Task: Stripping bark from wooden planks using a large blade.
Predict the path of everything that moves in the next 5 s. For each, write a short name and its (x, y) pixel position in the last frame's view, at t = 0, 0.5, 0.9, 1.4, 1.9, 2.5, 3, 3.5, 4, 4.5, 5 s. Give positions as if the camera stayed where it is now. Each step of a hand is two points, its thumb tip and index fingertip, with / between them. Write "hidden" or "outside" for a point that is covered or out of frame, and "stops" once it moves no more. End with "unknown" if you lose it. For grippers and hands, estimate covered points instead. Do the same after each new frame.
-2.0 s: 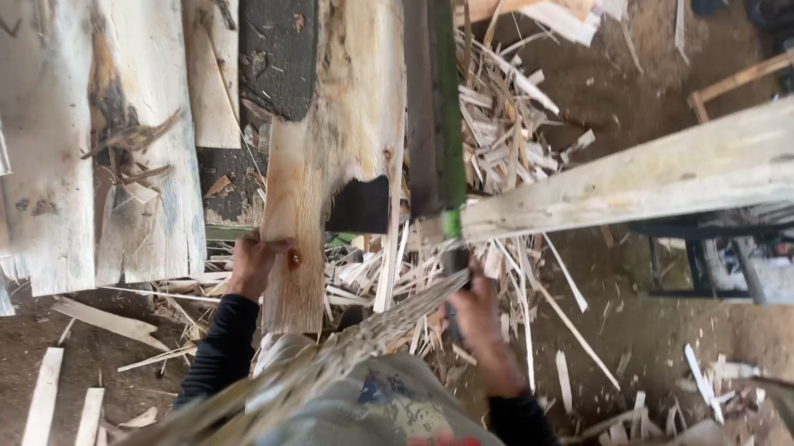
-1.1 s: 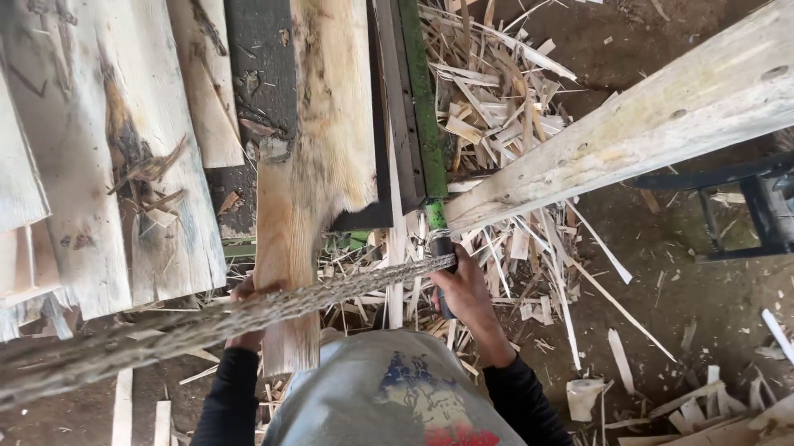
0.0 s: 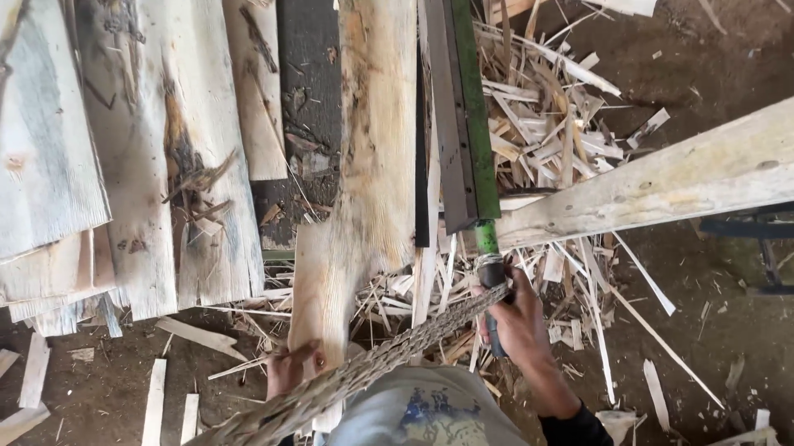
notched veneer sheet with red knot: (372, 204) (383, 228) (370, 227) (381, 219) (305, 193) (297, 211) (317, 205) (365, 158) (313, 161) (299, 205) (299, 205)
forked veneer sheet with long hole: hidden hidden hidden hidden (409, 66) (409, 66) (409, 66) (444, 196) (488, 162) (531, 192) (538, 177)
left hand: (311, 344)/(316, 347) (323, 414)/(321, 414) (289, 323)/(267, 309) (361, 241)/(337, 255) (294, 245)/(296, 251) (250, 313)/(256, 323) (290, 268)/(276, 289) (328, 184)/(322, 180) (281, 173)/(263, 174) (387, 333)/(369, 301) (340, 284)/(317, 252)
right hand: (479, 290)/(490, 270) (472, 286)/(492, 264) (480, 288)/(494, 265) (477, 293)/(484, 269) (476, 293)/(483, 261) (455, 290)/(464, 266) (397, 307)/(409, 296) (417, 327)/(420, 331) (425, 329)/(435, 339) (506, 208)/(506, 216) (568, 83)/(576, 82)

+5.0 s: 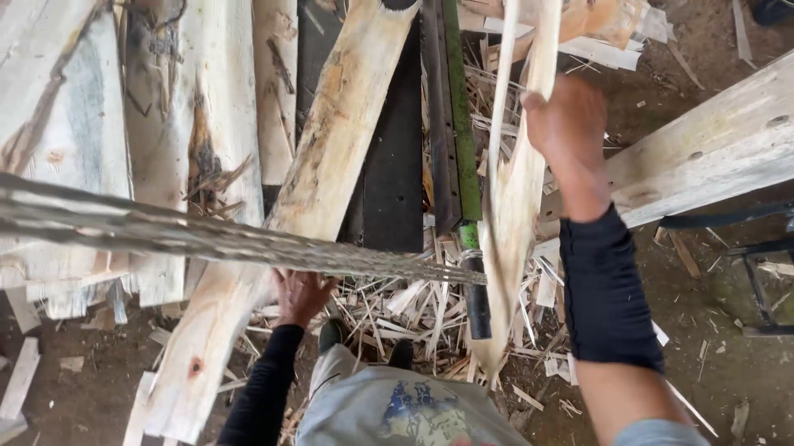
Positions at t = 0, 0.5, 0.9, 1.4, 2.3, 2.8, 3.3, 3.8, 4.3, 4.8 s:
notched veneer sheet with red knot: (310, 204) (310, 204) (310, 204) (310, 204) (327, 175) (290, 76) (266, 163) stops
forked veneer sheet with long hole: (519, 186) (412, 161) (421, 148) (336, 97) (225, 148) (196, 116) (281, 98) (366, 141) (377, 143) (387, 165)
left hand: (338, 282)/(320, 251) (381, 175)/(392, 170) (379, 136)/(361, 136) (278, 67)/(280, 60) (184, 191)/(189, 197) (132, 177)/(137, 184) (217, 159)/(218, 173) (329, 188)/(361, 190) (358, 222)/(355, 214) (355, 200)/(352, 177)
right hand: (529, 94)/(537, 95) (367, 110)/(372, 92) (476, 141)/(490, 122) (467, 170)/(459, 155) (317, 280)/(324, 280) (283, 238)/(286, 225) (319, 236)/(343, 206) (336, 231)/(354, 203) (453, 280)/(440, 276) (455, 304)/(465, 271)

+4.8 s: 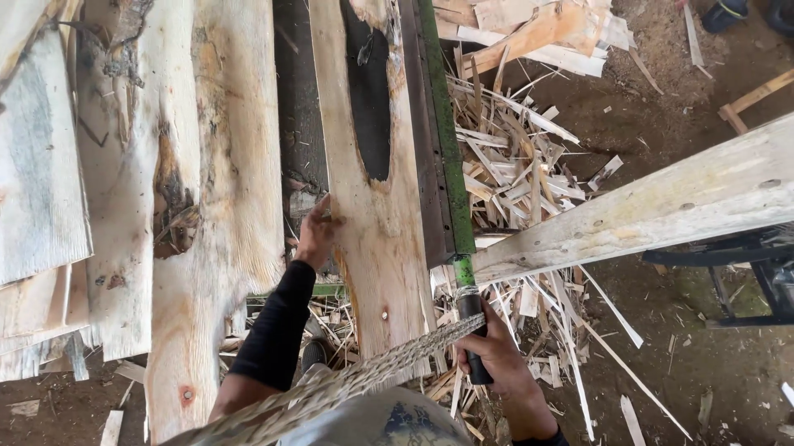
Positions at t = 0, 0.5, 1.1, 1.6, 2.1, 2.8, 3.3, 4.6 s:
green lever cutter blade with black handle: (442, 161) (444, 162) (445, 164) (449, 164) (447, 165) (444, 171) (441, 178) (441, 195)
forked veneer sheet with long hole: (376, 188) (390, 210) (400, 213) (409, 209) (411, 212) (411, 201) (407, 204) hidden
left hand: (340, 218)/(335, 193) (367, 248)/(352, 221) (384, 239)/(373, 217) (396, 230)/(382, 211) (396, 228)/(384, 209) (400, 221)/(388, 198) (388, 222)/(384, 186) (381, 205)/(369, 186)
right hand: (458, 337)/(464, 297) (469, 330)/(472, 295) (460, 330)/(461, 296) (458, 321)/(461, 286) (456, 315)/(469, 284) (443, 310)/(458, 286) (445, 313)/(463, 289) (451, 316)/(465, 296)

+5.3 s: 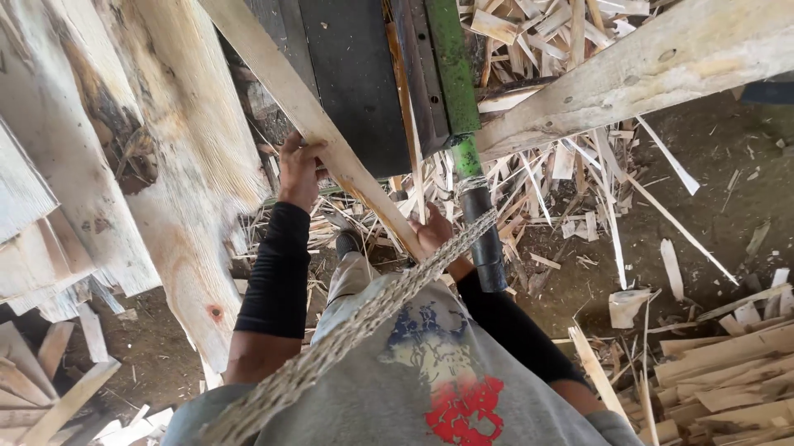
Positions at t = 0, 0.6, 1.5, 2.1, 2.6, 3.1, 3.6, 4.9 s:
green lever cutter blade with black handle: (444, 87) (444, 87) (444, 87) (444, 87) (444, 87) (419, 95) (415, 92) (410, 86)
forked veneer sheet with long hole: (403, 111) (464, 128) outside (165, 61) stops
long narrow veneer strip: (304, 111) (210, 147) (160, 143) (119, 209) (179, 139) (211, 156) (224, 142) (277, 106)
left hand: (321, 146)/(316, 130) (252, 174)/(227, 155) (261, 213)/(248, 193) (222, 235)/(208, 220) (265, 156)/(251, 139) (287, 140)/(296, 135) (297, 126)/(294, 123) (251, 201)/(248, 194)
right hand: (412, 216)/(428, 205) (461, 203)/(466, 197) (531, 139)/(539, 129) (300, 55)/outside (509, 162)/(516, 133) (472, 243)/(471, 191) (459, 250)/(475, 216) (461, 255)/(464, 217)

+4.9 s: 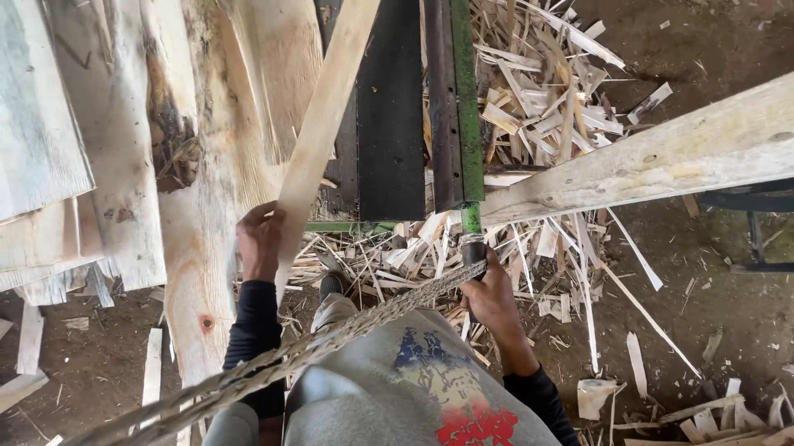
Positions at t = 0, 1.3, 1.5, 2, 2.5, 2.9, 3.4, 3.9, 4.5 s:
green lever cutter blade with black handle: (457, 126) (451, 133) (451, 132) (458, 135) (447, 149) (455, 90) stops
long narrow veneer strip: (320, 130) (229, 135) (228, 110) (239, 115) (217, 122) (161, 155) (138, 215) outside hidden
left hand: (278, 208)/(275, 202) (260, 136)/(258, 133) (227, 118)/(226, 116) (239, 121)/(235, 116) (231, 127)/(229, 122) (210, 186)/(212, 177) (183, 260)/(188, 255) outside (258, 269)/(250, 254)
right hand: (467, 284)/(473, 251) (468, 278)/(484, 254) (463, 274)/(478, 253) (476, 281)/(487, 260) (458, 286)/(471, 266) (433, 277)/(443, 259) (388, 304)/(387, 293) (36, 289)/(16, 253) (317, 277)/(318, 265)

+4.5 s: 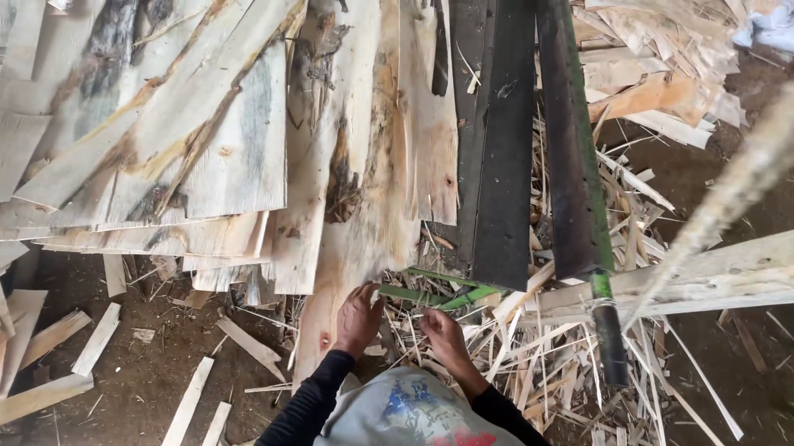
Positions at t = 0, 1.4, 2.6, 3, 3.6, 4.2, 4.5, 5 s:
forked veneer sheet with long hole: (434, 111) (452, 100) (396, 204) (393, 206) (428, 183) (439, 173) (436, 181) (474, 225)
left hand: (382, 298)/(376, 285) (426, 182)/(412, 178) unknown
right hand: (420, 320)/(419, 310) (493, 363)/(487, 355) (423, 201)/(417, 192) (421, 187)/(417, 182) (392, 157)/(389, 150) (432, 147)/(419, 147) (475, 198)/(461, 209) (501, 282)/(502, 280)

